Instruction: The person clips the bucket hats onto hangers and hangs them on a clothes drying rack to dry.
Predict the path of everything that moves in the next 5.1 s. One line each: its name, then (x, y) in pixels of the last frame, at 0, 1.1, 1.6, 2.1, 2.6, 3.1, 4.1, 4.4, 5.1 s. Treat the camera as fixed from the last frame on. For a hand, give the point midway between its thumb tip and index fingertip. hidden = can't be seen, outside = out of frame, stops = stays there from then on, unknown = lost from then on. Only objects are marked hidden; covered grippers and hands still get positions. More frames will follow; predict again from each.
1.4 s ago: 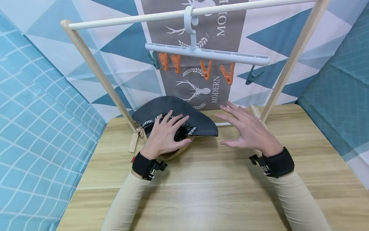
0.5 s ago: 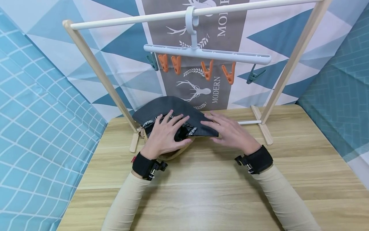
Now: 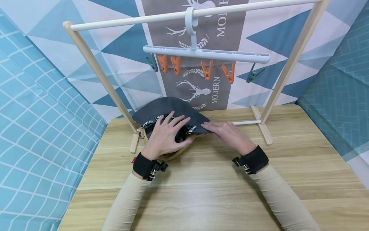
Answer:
dark grey bucket hat with lettered band: (178, 116) (186, 115) (190, 114) (189, 112) (185, 108) (187, 109) (199, 119) (201, 120) (209, 105)
left hand: (187, 130) (176, 124) (163, 115) (161, 114) (151, 108) (151, 109) (161, 113) (163, 114) (168, 116)
right hand: (204, 130) (224, 110) (232, 106) (229, 108) (226, 110) (229, 108) (224, 113) (225, 115) (234, 104)

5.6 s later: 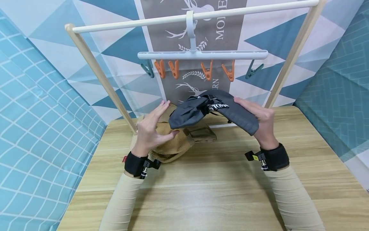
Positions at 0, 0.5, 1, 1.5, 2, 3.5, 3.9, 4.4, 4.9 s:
dark grey bucket hat with lettered band: (210, 106) (203, 118) (203, 119) (202, 118) (195, 113) (206, 134) (210, 128) (212, 126) (207, 133)
left hand: (169, 118) (174, 119) (174, 119) (169, 115) (162, 110) (172, 121) (169, 116) (172, 119) (182, 124)
right hand: (234, 104) (223, 112) (222, 113) (223, 112) (224, 108) (219, 118) (227, 109) (229, 107) (219, 114)

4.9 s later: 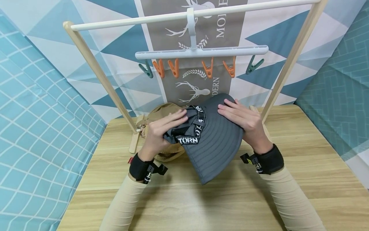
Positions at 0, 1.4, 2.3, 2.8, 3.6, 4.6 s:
dark grey bucket hat with lettered band: (208, 132) (185, 137) (189, 145) (199, 136) (198, 139) (185, 130)
left hand: (183, 123) (163, 115) (171, 118) (163, 111) (181, 131) (169, 124)
right hand: (220, 113) (216, 113) (212, 126) (222, 118) (219, 121) (230, 114)

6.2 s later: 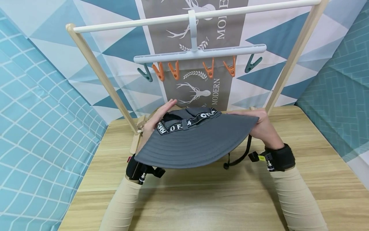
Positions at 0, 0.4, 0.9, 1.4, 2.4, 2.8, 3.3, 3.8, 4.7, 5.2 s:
dark grey bucket hat with lettered band: (196, 135) (212, 129) (221, 125) (221, 124) (209, 124) (208, 125) (207, 125) (202, 123) (202, 129) (205, 130)
left hand: (168, 117) (161, 111) (158, 106) (158, 110) (170, 118) (176, 126) (171, 122) (167, 118) (168, 127) (172, 130)

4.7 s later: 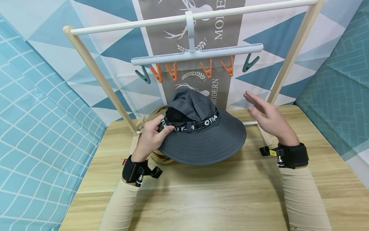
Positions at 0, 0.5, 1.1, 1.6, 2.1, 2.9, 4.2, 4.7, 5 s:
dark grey bucket hat with lettered band: (201, 129) (203, 131) (206, 131) (207, 131) (209, 132) (216, 130) (217, 122) (218, 120) (215, 122)
left hand: (166, 128) (171, 131) (171, 135) (172, 135) (172, 136) (175, 133) (178, 125) (184, 115) (181, 123)
right hand: (245, 101) (243, 103) (238, 102) (235, 103) (241, 98) (258, 96) (267, 98) (271, 100) (266, 98)

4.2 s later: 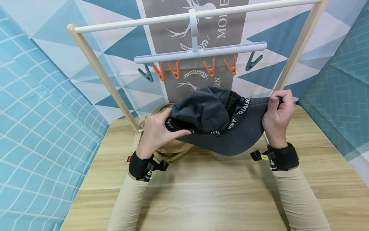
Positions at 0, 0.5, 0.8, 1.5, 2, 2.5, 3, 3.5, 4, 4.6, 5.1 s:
dark grey bucket hat with lettered band: (219, 121) (220, 119) (218, 120) (212, 122) (215, 131) (215, 132) (214, 131) (214, 133) stops
left hand: (180, 124) (186, 114) (184, 121) (187, 120) (184, 121) (187, 122) (197, 115) (199, 117) (200, 114) (196, 117) (196, 117)
right hand: (270, 97) (274, 99) (269, 97) (250, 95) (227, 119) (230, 119) (229, 120) (228, 123) (227, 119) (228, 115) (227, 116)

